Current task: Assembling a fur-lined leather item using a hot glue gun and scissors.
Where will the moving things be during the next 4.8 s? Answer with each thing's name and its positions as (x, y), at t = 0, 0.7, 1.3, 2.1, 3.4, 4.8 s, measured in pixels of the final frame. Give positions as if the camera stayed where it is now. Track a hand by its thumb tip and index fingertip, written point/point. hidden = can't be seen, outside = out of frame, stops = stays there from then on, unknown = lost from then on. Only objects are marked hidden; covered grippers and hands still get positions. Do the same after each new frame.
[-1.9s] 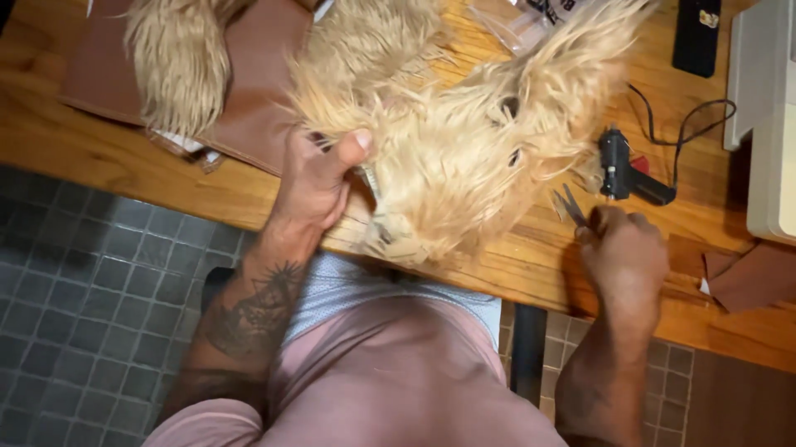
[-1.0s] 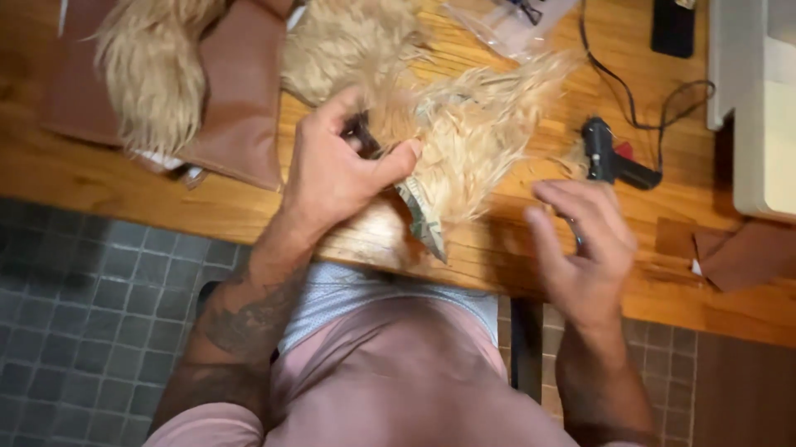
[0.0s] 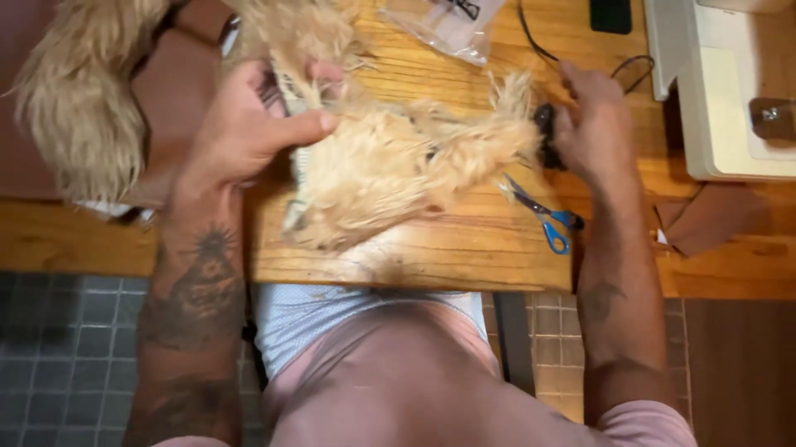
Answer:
fur-covered newspaper mask: (379, 161) (397, 179) (394, 163) (385, 153) stops
black hot glue gun: (547, 134) (662, 79) (483, 109) (479, 99) (475, 106) (453, 127)
left hand: (334, 121)/(324, 73) (398, 146)/(391, 61) (372, 73)/(398, 39) (369, 69)/(396, 35) (367, 70)/(397, 38) (368, 75)/(386, 35)
right hand: (565, 108)/(564, 61) (639, 89)/(647, 71) (482, 139)/(483, 132) (479, 126)/(487, 111) (467, 134)/(494, 130) (449, 155)/(476, 139)

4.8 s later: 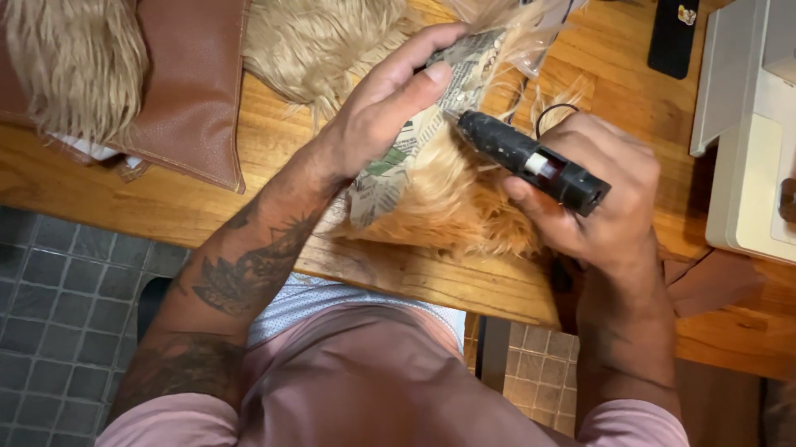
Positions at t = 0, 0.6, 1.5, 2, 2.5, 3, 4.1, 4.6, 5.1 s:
fur-covered newspaper mask: (433, 168) (431, 166) (429, 166) (432, 169) (432, 169) (432, 171) (423, 203) stops
black hot glue gun: (531, 160) (548, 156) (589, 140) (582, 143) (540, 146) (572, 133) (700, 179) stops
left hand: (442, 72)/(466, 27) (441, 68)/(471, 31) (431, 64)/(462, 28) (437, 67)/(468, 29) (441, 69)/(471, 32) (437, 70)/(467, 31) (388, 120)/(436, 86) (386, 142)/(440, 114) (390, 137)/(439, 106)
right hand: (510, 185)/(537, 170) (525, 175)/(551, 166) (573, 161)/(601, 160) (568, 171)/(567, 143) (513, 167)/(544, 155) (547, 154)/(570, 139) (629, 218)/(672, 155) (569, 166)/(583, 153) (471, 185)/(503, 173)

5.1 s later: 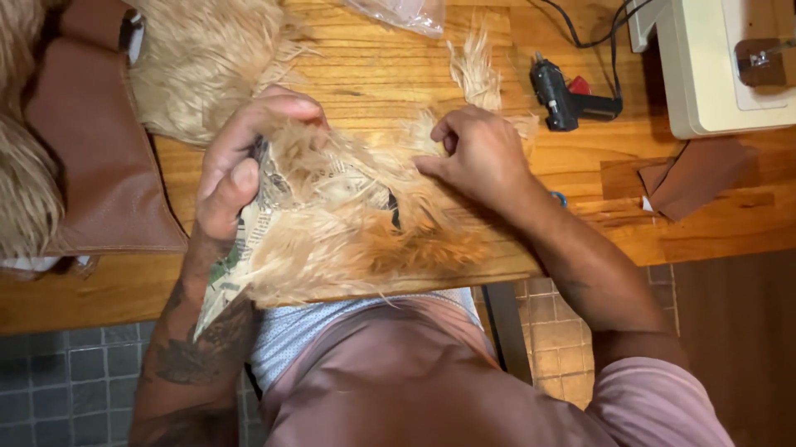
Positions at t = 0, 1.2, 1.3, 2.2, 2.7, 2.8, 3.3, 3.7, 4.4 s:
fur-covered newspaper mask: (326, 223) (326, 212) (328, 215) (337, 214) (333, 214) (332, 211) (333, 206) (346, 199) (354, 193)
small blond fur scrap: (425, 132) (440, 103) (447, 83) (519, 154) (447, 129) (448, 134) (433, 138) (434, 114) (466, 157)
left hand: (254, 170)/(310, 115) (265, 147)/(309, 83) (267, 152)/(315, 86) (275, 146)/(321, 81) (268, 140)/(303, 70) (268, 140)/(306, 67) (274, 127)/(308, 61) (286, 116)/(314, 46) (293, 107)/(308, 26)
right hand: (414, 165)/(441, 143) (446, 118)/(435, 54) (456, 96)/(477, 31) (528, 151)/(580, 136) (463, 115)/(455, 99) (460, 123)/(458, 98) (448, 144)/(448, 153) (451, 113)/(468, 99) (436, 129)/(459, 37)

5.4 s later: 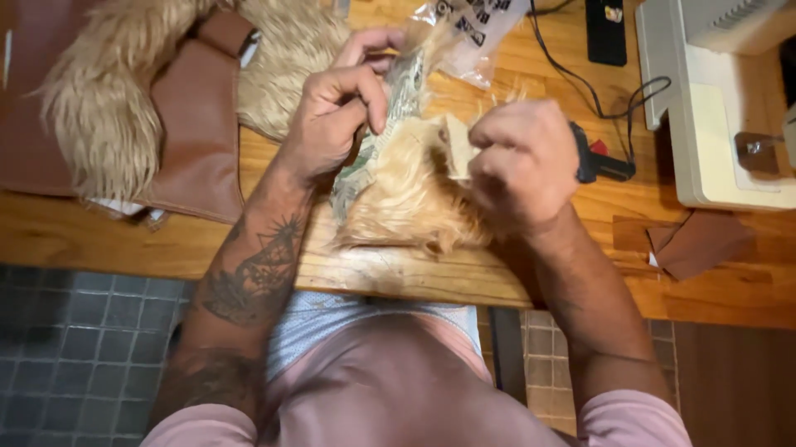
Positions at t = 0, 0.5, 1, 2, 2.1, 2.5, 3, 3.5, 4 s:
fur-covered newspaper mask: (404, 168) (386, 174) (388, 169) (398, 165) (396, 165) (398, 165) (400, 166) (403, 170) (396, 168)
small blond fur scrap: (458, 147) (404, 134) (414, 127) (412, 107) (410, 108) (410, 106) (417, 103) (430, 101) hidden
left hand: (380, 104)/(386, 124) (398, 124)/(391, 117) (396, 107)/(390, 106) (394, 128)/(362, 84) (395, 129)/(363, 84) (401, 114)/(367, 91) (402, 113)/(366, 90) (398, 114)/(366, 92) (371, 103)/(368, 87)
right hand: (468, 145)/(479, 164) (400, 154)/(419, 162) (437, 145)/(458, 179) (411, 78)/(459, 39) (411, 77)/(457, 41) (409, 73)/(451, 50) (417, 59)/(464, 54) (468, 32)/(505, 20) (414, 143)/(415, 107)

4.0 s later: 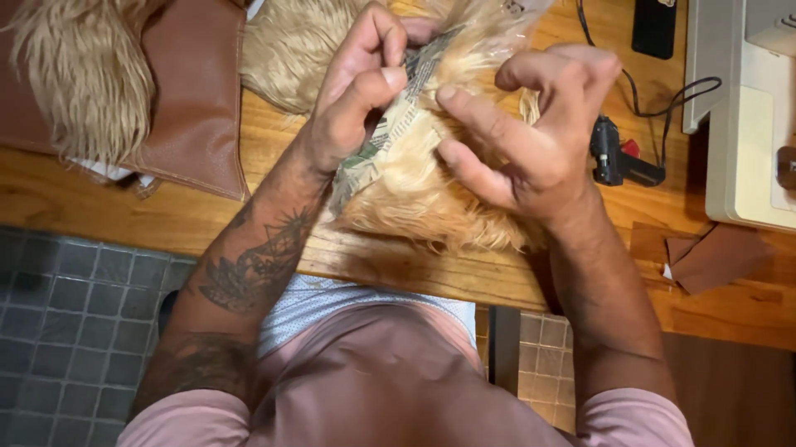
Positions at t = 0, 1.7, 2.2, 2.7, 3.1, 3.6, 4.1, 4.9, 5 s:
fur-covered newspaper mask: (420, 161) (436, 173) (429, 168) (426, 169) (429, 163) (403, 167) (410, 164) stops
small triangular fur scrap: hidden (583, 161) (571, 162) (592, 136) (508, 115) stops
left hand: (400, 83)/(397, 63) (403, 100)/(384, 57) (396, 91)/(378, 52) (392, 93)/(376, 53) (400, 84)/(385, 56) (400, 93)/(381, 64) (410, 95)/(386, 72) (400, 80)/(389, 70) (402, 80)/(390, 70)

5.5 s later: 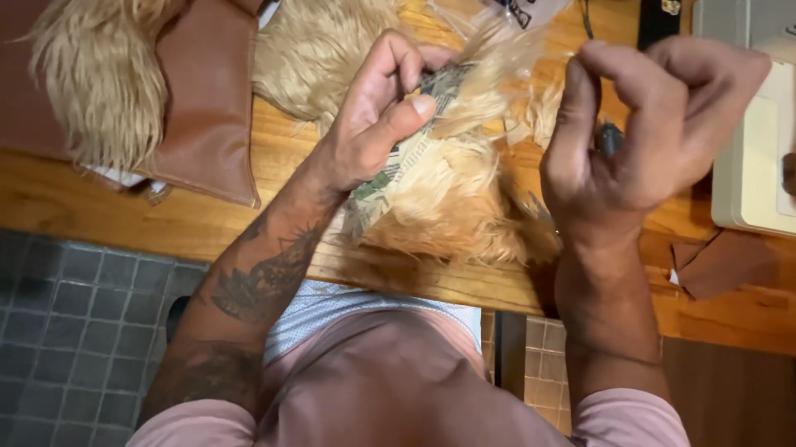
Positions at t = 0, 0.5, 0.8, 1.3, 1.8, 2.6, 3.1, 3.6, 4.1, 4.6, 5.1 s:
fur-covered newspaper mask: (435, 176) (437, 178) (435, 179) (434, 178) (436, 183) (423, 174) (419, 170) (436, 177) (447, 185) (440, 187) (425, 183)
small pointed fur scrap: (566, 180) (566, 180) (566, 180) (566, 180) (566, 180) (566, 180) (566, 180) (566, 180) (563, 179) (582, 196) (525, 209)
left hand: (424, 104)/(412, 87) (442, 140)/(414, 88) (420, 124)/(417, 88) (428, 123)/(421, 97) (414, 127)/(411, 88) (405, 105)/(400, 71) (400, 92)/(395, 67) (398, 113)/(394, 72) (405, 131)/(409, 85) (402, 128)/(403, 85) (403, 122)/(406, 82)
right hand: (581, 60)/(581, 64) (519, 87)/(571, 87) (506, 105)/(541, 100) (447, 121)/(500, 99) (493, 104)/(546, 59) (517, 89)/(525, 32) (467, 93)/(475, 98) (695, 62)/(705, 94) (558, 190)/(564, 183) (582, 204)/(585, 214) (542, 213)/(546, 222)

